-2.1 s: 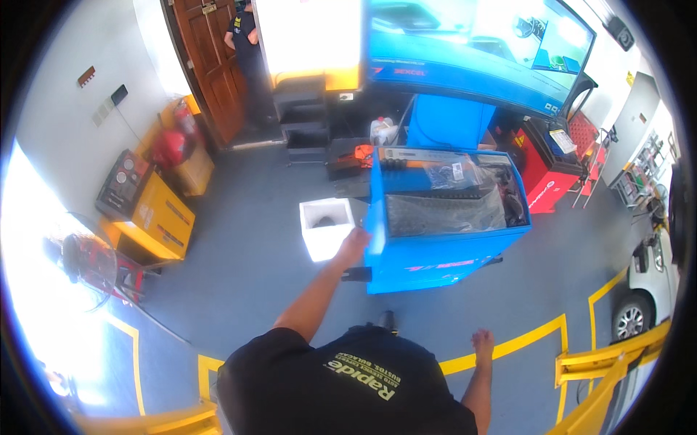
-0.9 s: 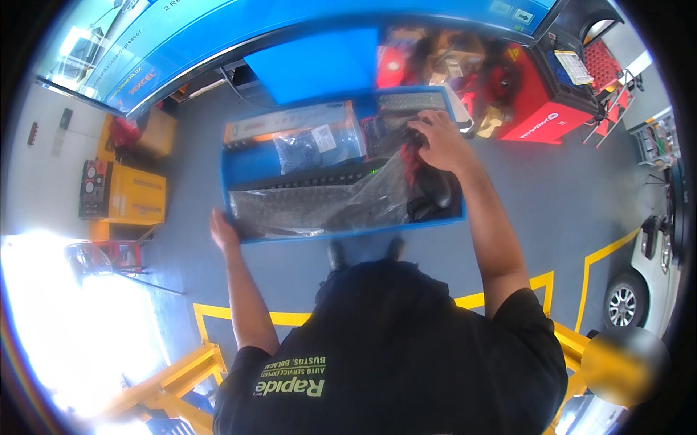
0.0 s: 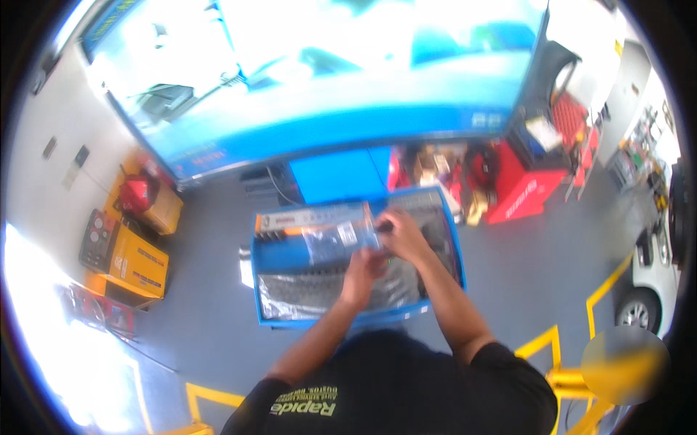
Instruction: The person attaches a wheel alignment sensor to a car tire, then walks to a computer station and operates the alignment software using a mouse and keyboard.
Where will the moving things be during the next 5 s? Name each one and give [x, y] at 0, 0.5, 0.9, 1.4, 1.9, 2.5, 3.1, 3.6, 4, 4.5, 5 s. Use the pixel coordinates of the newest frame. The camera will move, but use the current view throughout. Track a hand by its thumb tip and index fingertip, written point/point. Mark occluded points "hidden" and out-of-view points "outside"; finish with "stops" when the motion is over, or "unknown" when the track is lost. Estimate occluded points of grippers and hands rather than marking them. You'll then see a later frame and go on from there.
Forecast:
bunch of small black pegs: [383, 227] [359, 289] [370, 289] [366, 275] [350, 289] [315, 307] [320, 300] [323, 296] [329, 297] stops
left hand: [355, 249]/[371, 247] [354, 270]/[360, 276] [367, 275]/[371, 281] [348, 254]/[374, 257] [343, 271]/[350, 274] [319, 310]/[315, 300] [320, 304]/[317, 299] [328, 302]/[322, 294] [333, 302]/[328, 293] stops
right hand: [386, 234]/[382, 222] [416, 257]/[418, 239] [428, 239]/[422, 223] [389, 253]/[385, 246] [434, 272]/[435, 257] [433, 273]/[432, 259] [429, 270]/[431, 256] stops

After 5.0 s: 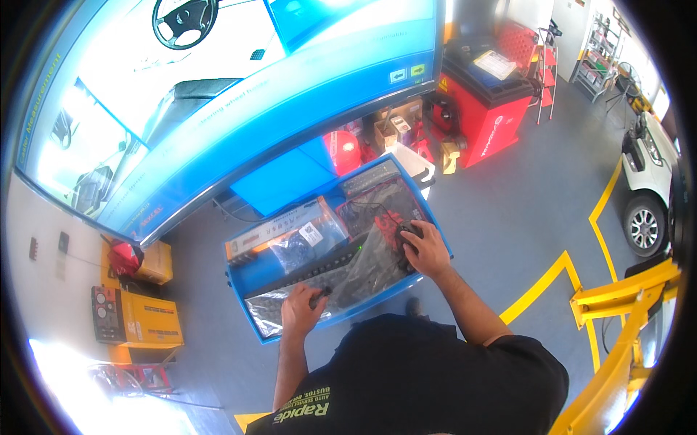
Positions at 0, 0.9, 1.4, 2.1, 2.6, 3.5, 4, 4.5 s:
bunch of small black pegs: [319, 297] [319, 292] [291, 301] [286, 305] [272, 335] [227, 317] [229, 316] [230, 322]
small black peg: hidden hidden [429, 251] [415, 254] [422, 250] [276, 245] [275, 246] [285, 250]
left hand: [326, 299]/[319, 293] [331, 293]/[322, 288] [300, 295]/[299, 293] [285, 296]/[287, 295] [264, 327]/[264, 324] [226, 314]/[229, 310] [228, 311]/[230, 308] [231, 318]/[232, 315]
right hand: [408, 247]/[405, 233] [407, 244]/[406, 229] [421, 251]/[418, 241] [418, 257]/[410, 244] [422, 253]/[416, 245] [267, 248]/[273, 246] [269, 247]/[269, 240] [283, 257]/[286, 248]

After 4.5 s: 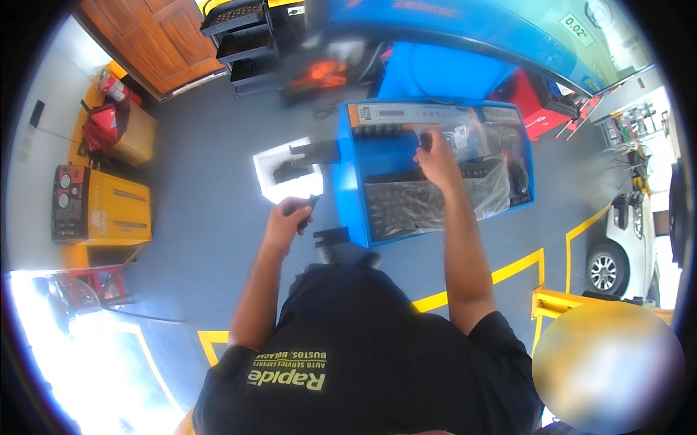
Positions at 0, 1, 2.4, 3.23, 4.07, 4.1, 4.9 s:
bunch of small black pegs: [304, 214] [260, 184] [286, 203] [281, 197] [286, 200] stops
small black peg: [425, 140] [410, 132] hidden hidden hidden hidden hidden
left hand: [309, 208]/[308, 205] [268, 185]/[271, 180] [296, 190]/[299, 194] [292, 183]/[294, 187] stops
right hand: [419, 147]/[426, 139] [412, 138]/[418, 126] [415, 146]/[424, 144] [404, 148]/[409, 144] [390, 146]/[397, 146] [392, 148]/[399, 147] [410, 144]/[415, 144]

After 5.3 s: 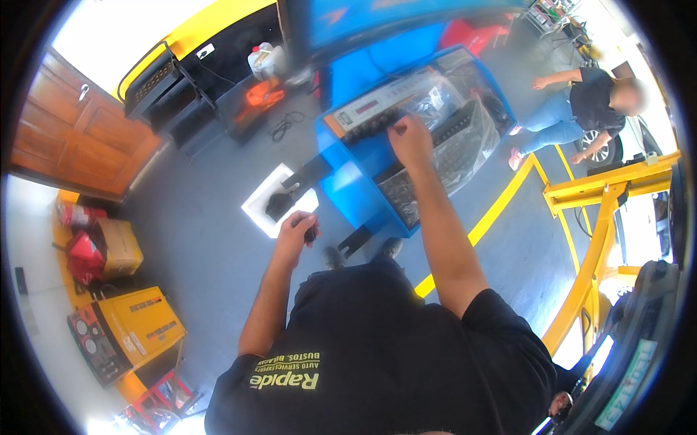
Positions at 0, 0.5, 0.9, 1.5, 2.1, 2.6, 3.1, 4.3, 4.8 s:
bunch of small black pegs: [309, 232] [311, 235] [306, 238] [306, 237] [332, 209] [303, 202] [316, 232] [315, 226] [346, 193]
left hand: [312, 217]/[315, 220] [313, 221]/[317, 223] [308, 223]/[310, 226] [308, 222]/[311, 225] [337, 213]/[342, 198] [317, 198]/[315, 205] [320, 235]/[318, 236] [323, 232]/[322, 222] [347, 191]/[344, 187]
right hand: [388, 130]/[396, 128] [375, 133]/[383, 129] [395, 126]/[401, 121] [395, 126]/[400, 119] [343, 215]/[344, 204] [364, 148]/[364, 136] [361, 151]/[369, 139] [366, 149]/[370, 137] [355, 198]/[358, 181]

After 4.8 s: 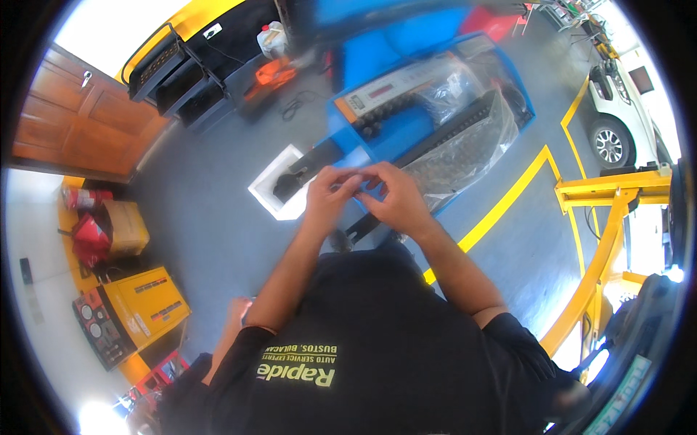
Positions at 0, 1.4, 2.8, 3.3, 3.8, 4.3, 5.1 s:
bunch of small black pegs: [355, 182] [380, 126] stops
few small black pegs: hidden hidden [538, 116] [384, 194] [347, 199] [334, 229] [353, 208]
left hand: [356, 180]/[354, 174] [323, 266]/[320, 265] [318, 246]/[319, 251] [372, 191]/[375, 193] [363, 191]/[351, 187] [347, 227]/[334, 222] [363, 211]/[347, 203]
right hand: [365, 188]/[369, 170] [465, 116]/[473, 103] [536, 117]/[536, 114] [397, 202]/[394, 193] [410, 133]/[407, 117] [392, 123]/[393, 104] [400, 171]/[400, 152]

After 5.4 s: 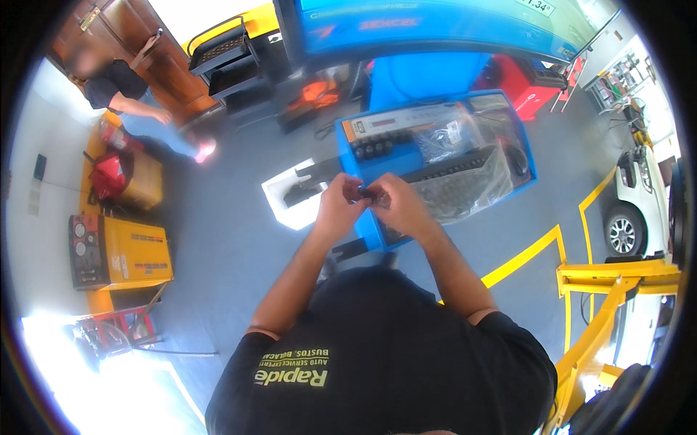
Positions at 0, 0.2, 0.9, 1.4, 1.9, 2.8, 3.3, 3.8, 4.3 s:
few small black pegs: [364, 194] [396, 165] [404, 153] [405, 148] hidden hidden hidden hidden hidden
left hand: [368, 201]/[358, 184] [377, 195]/[366, 173] [303, 320]/[304, 318] [298, 279]/[296, 284] [295, 295]/[296, 298] [322, 286]/[318, 286] [350, 334]/[345, 335] [406, 380]/[407, 375] [372, 367]/[370, 364]
right hand: [373, 203]/[373, 190] [394, 174]/[398, 161] [395, 155]/[403, 150] [399, 153]/[409, 146] [404, 207]/[410, 197] [402, 399]/[413, 396] outside outside outside

